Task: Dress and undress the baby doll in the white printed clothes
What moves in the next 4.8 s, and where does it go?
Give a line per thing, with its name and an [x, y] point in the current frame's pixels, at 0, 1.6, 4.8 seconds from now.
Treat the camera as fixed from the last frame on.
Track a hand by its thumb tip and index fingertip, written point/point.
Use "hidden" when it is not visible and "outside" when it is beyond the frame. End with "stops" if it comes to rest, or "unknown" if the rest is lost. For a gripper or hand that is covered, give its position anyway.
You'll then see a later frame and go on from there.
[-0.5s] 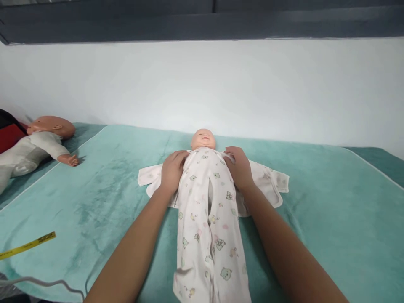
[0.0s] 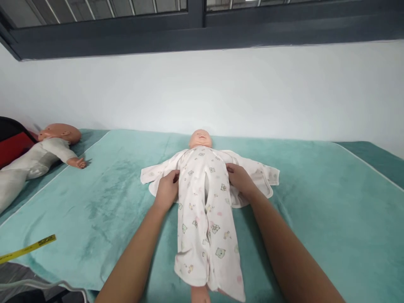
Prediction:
left hand: [181, 181]/[185, 175] [197, 179]/[194, 173] unknown
right hand: [224, 174]/[218, 172] [222, 178]/[216, 168] [222, 182]/[217, 182]

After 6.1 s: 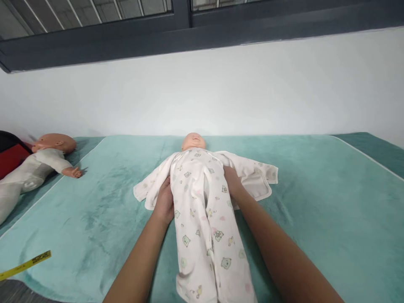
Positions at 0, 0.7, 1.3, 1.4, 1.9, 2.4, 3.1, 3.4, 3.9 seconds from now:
white printed baby pants: [206, 217] [208, 216] [207, 216] [207, 216] [207, 219] [203, 215] [203, 227] [200, 231] [200, 243]
left hand: [184, 179]/[182, 173] [182, 179]/[179, 178] [181, 176]/[180, 175] [181, 177]/[180, 175] [172, 176]/[177, 171] [175, 176]/[174, 171] [177, 299]/[178, 278] [176, 296]/[178, 274] outside
right hand: [217, 173]/[215, 177] [223, 167]/[216, 163] [220, 161]/[217, 161] [220, 163]/[216, 160] [217, 160]/[212, 155] [212, 153]/[209, 153] outside/[197, 293] outside outside

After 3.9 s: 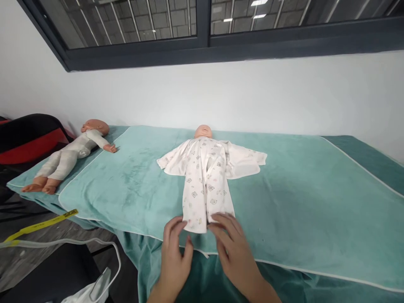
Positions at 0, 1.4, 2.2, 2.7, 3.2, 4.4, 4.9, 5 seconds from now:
white printed baby pants: [206, 187] [207, 190] [207, 187] [208, 179] [207, 176] [208, 177] [207, 186] [207, 186]
left hand: [186, 236]/[189, 224] [211, 242]/[220, 242] [199, 145]/[200, 140] [199, 137]/[200, 139] [197, 138]/[196, 141] [195, 137]/[195, 138] [186, 153]/[191, 151] [187, 159]/[191, 157]
right hand: [222, 239]/[208, 231] [229, 241]/[222, 240] [207, 146]/[207, 139] [218, 143]/[216, 142] [213, 139]/[215, 142] [215, 137]/[217, 141] [224, 150]/[219, 144] [224, 154]/[220, 148]

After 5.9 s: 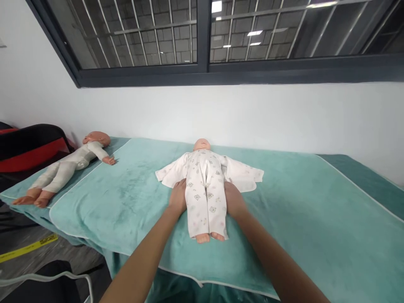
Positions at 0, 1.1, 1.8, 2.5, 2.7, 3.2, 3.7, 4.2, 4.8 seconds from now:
white printed baby pants: [206, 198] [207, 208] stops
white printed baby shirt: [208, 171] [206, 174] [199, 171] [199, 172] [200, 172] [205, 172] [203, 175] stops
left hand: [192, 189]/[195, 185] [170, 183]/[168, 183] [168, 184]/[166, 185] [169, 187]/[169, 187] [171, 188]/[173, 186] [177, 193]/[182, 192] [183, 195]/[188, 188] [185, 196]/[191, 191] [199, 196]/[208, 183]

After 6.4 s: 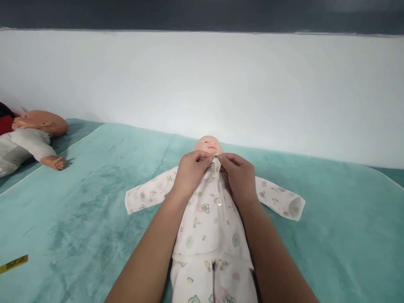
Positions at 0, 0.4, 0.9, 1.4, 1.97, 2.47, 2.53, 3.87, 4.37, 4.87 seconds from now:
left hand: [213, 159]/[214, 160] [211, 158]/[210, 158] [208, 159]/[211, 157] [211, 165]/[214, 154] [209, 163]/[214, 157] [207, 163]/[213, 162] [206, 163]/[212, 164] [200, 169]/[203, 169] [199, 170]/[202, 169] [203, 170]/[204, 168]
right hand: [219, 158]/[216, 160] [216, 163]/[212, 160] [210, 169]/[203, 169] [213, 167]/[214, 165] [215, 167]/[217, 158] stops

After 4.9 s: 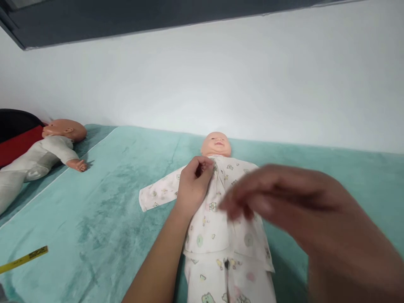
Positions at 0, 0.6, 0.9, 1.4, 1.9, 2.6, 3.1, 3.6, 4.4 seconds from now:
left hand: [212, 167]/[213, 166] [220, 173]/[218, 175] [218, 171]/[217, 175] [220, 172]/[220, 172] [220, 171]/[219, 170] [220, 172]/[219, 173] [219, 172]/[215, 170] [216, 172]/[214, 170] [223, 206]/[219, 201]
right hand: [242, 213]/[240, 214] [224, 178]/[232, 186] [227, 169]/[230, 178] [224, 169]/[227, 177] [221, 176]/[228, 177] [222, 176]/[223, 171] [219, 178]/[223, 173] [222, 172]/[222, 170] [229, 198]/[229, 200]

